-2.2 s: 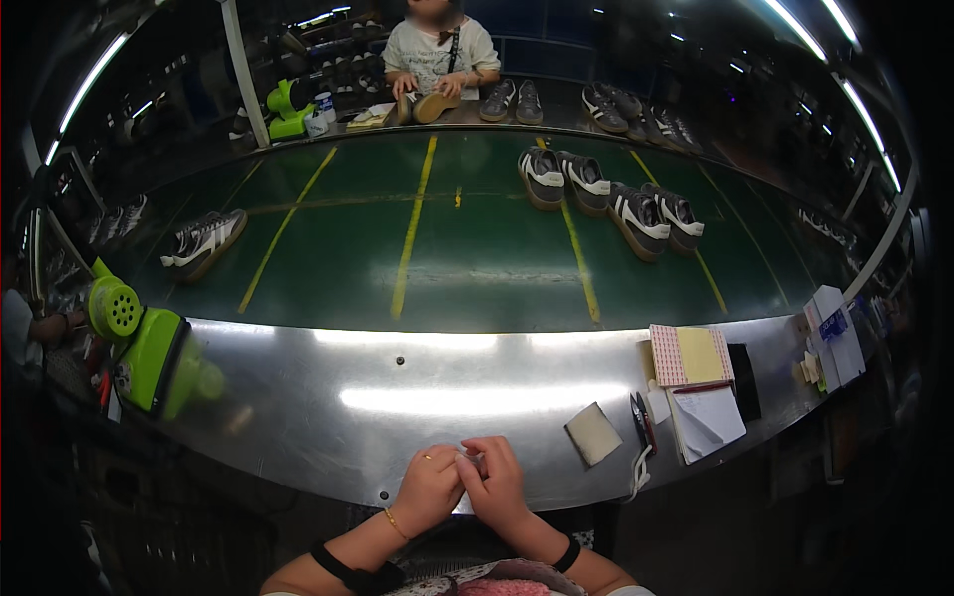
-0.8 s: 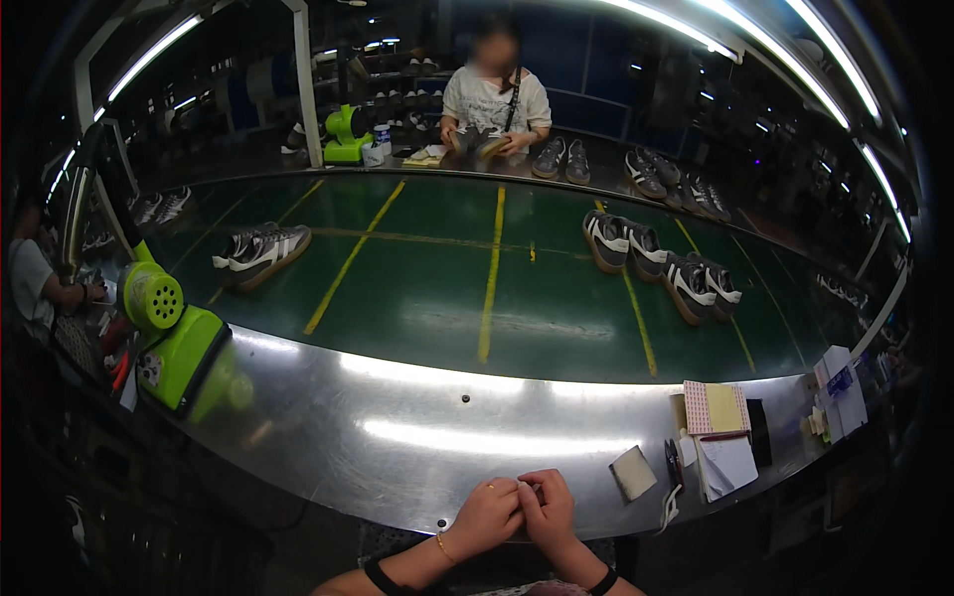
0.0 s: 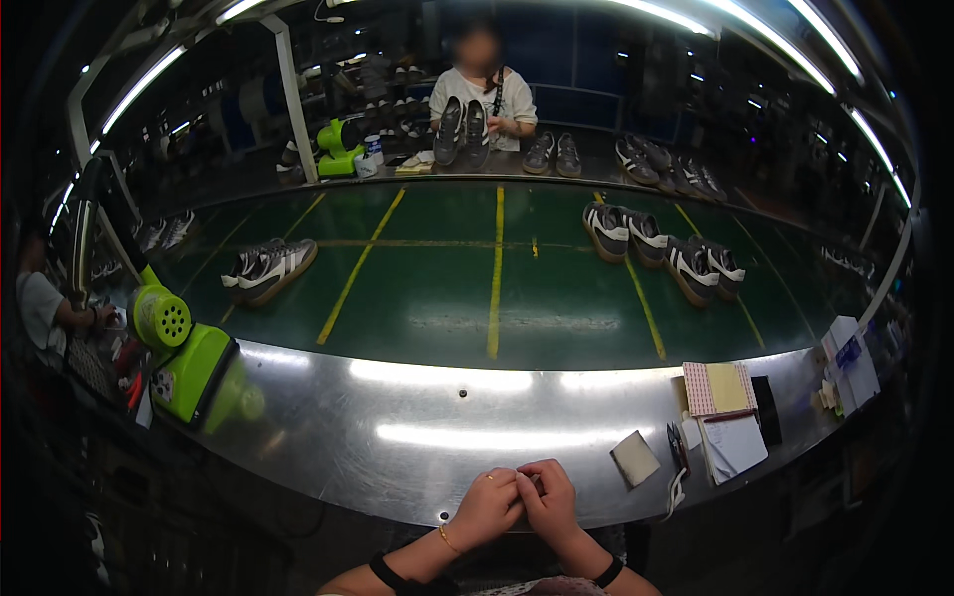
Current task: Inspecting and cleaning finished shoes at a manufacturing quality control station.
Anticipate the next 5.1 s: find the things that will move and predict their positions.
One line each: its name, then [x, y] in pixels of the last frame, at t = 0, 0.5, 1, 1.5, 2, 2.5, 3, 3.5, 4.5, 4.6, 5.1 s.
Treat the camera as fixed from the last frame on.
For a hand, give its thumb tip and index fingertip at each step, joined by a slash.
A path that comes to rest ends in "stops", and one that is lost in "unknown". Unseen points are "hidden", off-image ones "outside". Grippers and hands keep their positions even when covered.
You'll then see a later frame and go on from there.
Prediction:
left hand: [526, 497]/[524, 491] [521, 498]/[524, 488] [517, 496]/[512, 492] [509, 496]/[512, 486] [505, 499]/[505, 486] [504, 501]/[503, 488] [501, 501]/[499, 489] [497, 501]/[496, 489] [490, 499]/[488, 490] [490, 500]/[487, 490] [495, 504]/[496, 491]
right hand: [520, 477]/[524, 474] [517, 479]/[521, 475] [511, 478]/[515, 475] [505, 478]/[509, 475] [500, 478]/[504, 476] [498, 478]/[501, 475] [495, 477]/[498, 475] [490, 478]/[493, 475] [484, 475]/[487, 474] [483, 475]/[486, 474] [491, 472]/[492, 474]

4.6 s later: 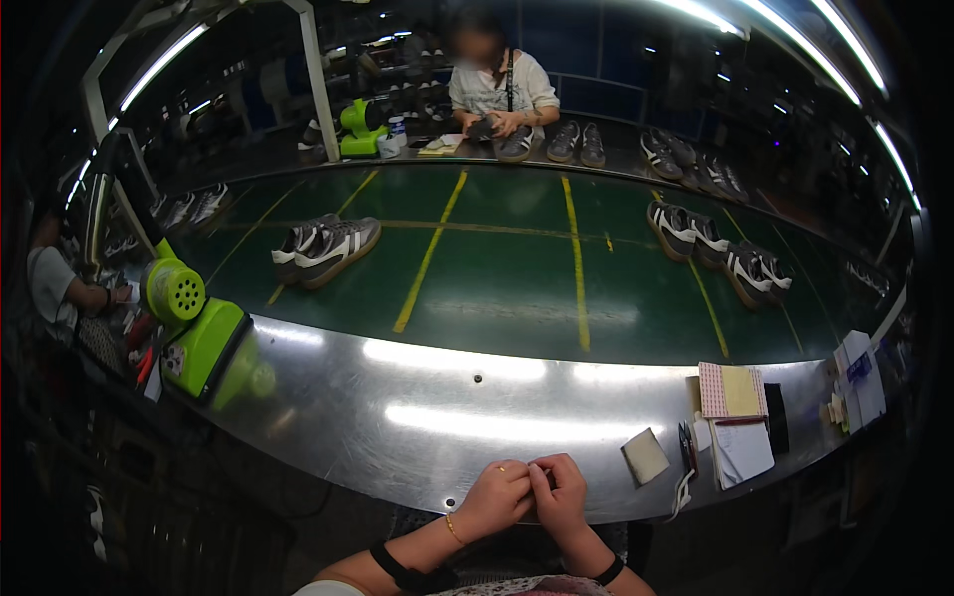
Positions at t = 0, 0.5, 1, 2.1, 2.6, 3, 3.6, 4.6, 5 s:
left hand: [536, 494]/[533, 484] [540, 498]/[542, 485] [544, 495]/[546, 484] [530, 494]/[531, 484] [524, 494]/[523, 485] [521, 494]/[516, 485] [514, 495]/[510, 485] [497, 502]/[499, 489] [489, 497]/[489, 485]
right hand: [533, 469]/[535, 468] [540, 465]/[540, 467] [547, 462]/[545, 464] [532, 463]/[532, 465] [529, 464]/[529, 466] [525, 465]/[526, 466] [517, 467]/[517, 467] [495, 466]/[497, 469] [488, 466]/[490, 469]

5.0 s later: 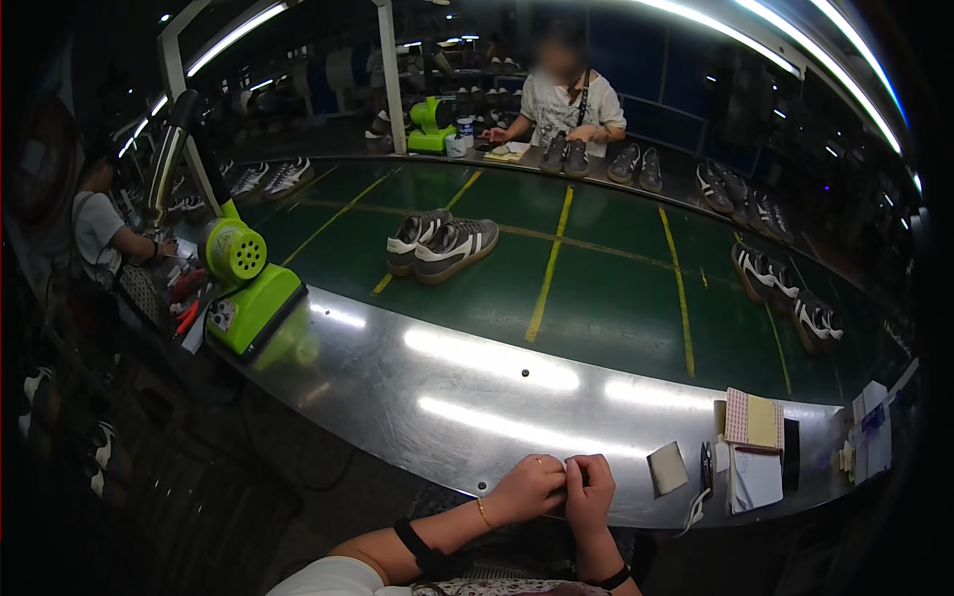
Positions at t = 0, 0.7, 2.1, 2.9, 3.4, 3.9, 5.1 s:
left hand: [564, 494]/[565, 483] [539, 475]/[540, 471] [488, 463]/[490, 463] [481, 460]/[485, 460] [483, 469]/[486, 465] [470, 454]/[471, 458] [467, 467]/[471, 456]
right hand: [571, 464]/[572, 467] [543, 465]/[547, 461] [488, 461]/[494, 460] [482, 458]/[489, 456] [478, 455]/[484, 453] [470, 450]/[477, 449] [462, 447]/[466, 446]

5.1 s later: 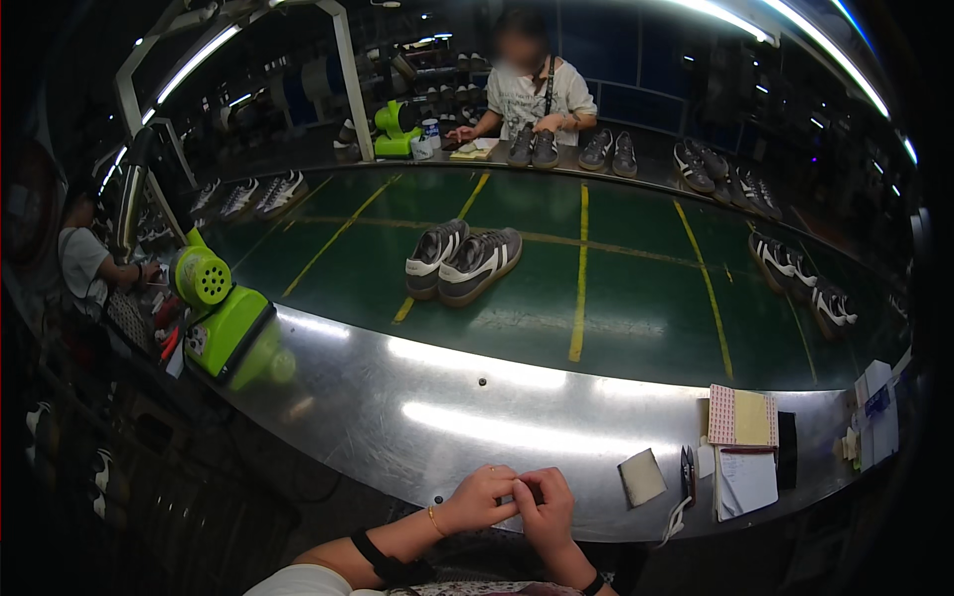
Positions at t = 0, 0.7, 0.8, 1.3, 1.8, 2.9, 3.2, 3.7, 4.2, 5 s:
grey sneaker with white stripes: [434, 255] [434, 255] [434, 255] [434, 255] [434, 255] [434, 255] [434, 255] [455, 243] [352, 362] [319, 423]
grey sneaker with white stripes: [480, 265] [480, 265] [480, 265] [480, 265] [480, 265] [480, 265] [480, 265] [495, 263] [420, 393] [437, 437]
left hand: [522, 502]/[525, 490] [514, 501]/[518, 489] [514, 502]/[517, 490] [511, 498]/[514, 487] [505, 496]/[508, 485] [472, 464]/[472, 466] [449, 323]/[452, 276] [481, 296]/[466, 279] [439, 411]/[422, 402] [371, 434]/[379, 403]
right hand: [519, 485]/[522, 483] [511, 483]/[515, 481] [509, 484]/[514, 480] [505, 481]/[510, 477] [502, 478]/[506, 476] [481, 473]/[485, 472] [462, 473]/[464, 473] [452, 473]/[455, 472] [489, 464]/[494, 460] [485, 457]/[517, 432]

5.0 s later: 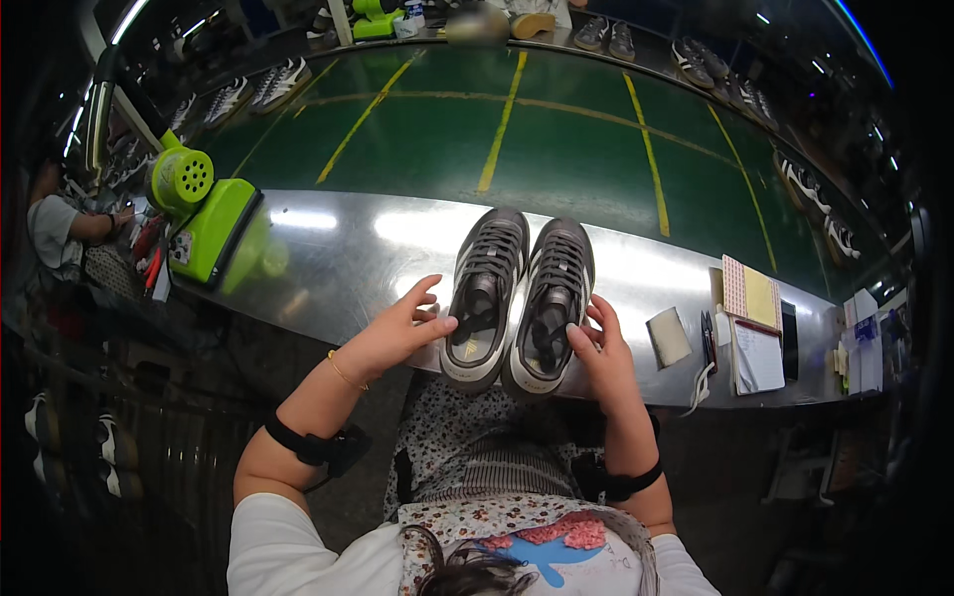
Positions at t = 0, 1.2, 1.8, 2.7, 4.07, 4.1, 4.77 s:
grey sneaker with white stripes: [484, 298] [496, 314] [488, 308] [497, 294] [468, 288] [466, 288] [511, 291]
grey sneaker with white stripes: [552, 305] [594, 318] stops
left hand: [447, 317]/[441, 280] [472, 352]/[495, 325] [478, 375]/[491, 321] [459, 315]/[459, 287] [393, 312]/[418, 285] [388, 314]/[416, 287] [475, 312]/[473, 271]
right hand: [575, 327]/[593, 301] [608, 346]/[586, 327] [619, 352]/[594, 328] [619, 340]/[625, 312] [602, 348]/[622, 310] stops

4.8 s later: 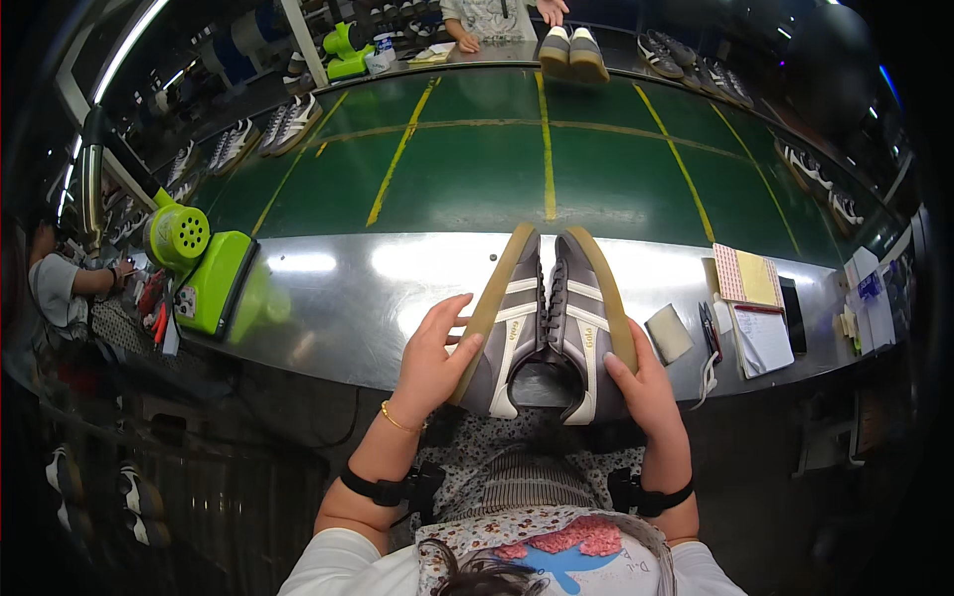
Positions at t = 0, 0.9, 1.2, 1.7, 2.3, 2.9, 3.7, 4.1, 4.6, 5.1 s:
grey sneaker with white stripes: [501, 325] [510, 300] stops
grey sneaker with white stripes: [589, 325] [587, 305] [587, 305] [585, 302] [587, 301] [622, 296] [634, 297] [599, 298] stops
beige rubber cleaning pad: [668, 334] [668, 334] [668, 334] [668, 334] [668, 334] [668, 334] [668, 334] [668, 334] [664, 334] [640, 334]
left hand: [478, 338]/[471, 298] [477, 301]/[509, 293] [479, 301]/[507, 290] [483, 325]/[486, 292] [487, 329]/[487, 300] [482, 331]/[484, 301] [482, 336]/[483, 305] [589, 388]/[610, 355] [586, 399]/[603, 365] [595, 399]/[614, 386]
right hand: [608, 360]/[623, 318] [622, 309]/[591, 297] [625, 306]/[591, 293] [621, 320]/[619, 301] [608, 323]/[618, 300] [649, 335]/[641, 312] [657, 335]/[644, 309] [618, 351]/[611, 340] [659, 337]/[676, 312] [623, 351]/[636, 323]

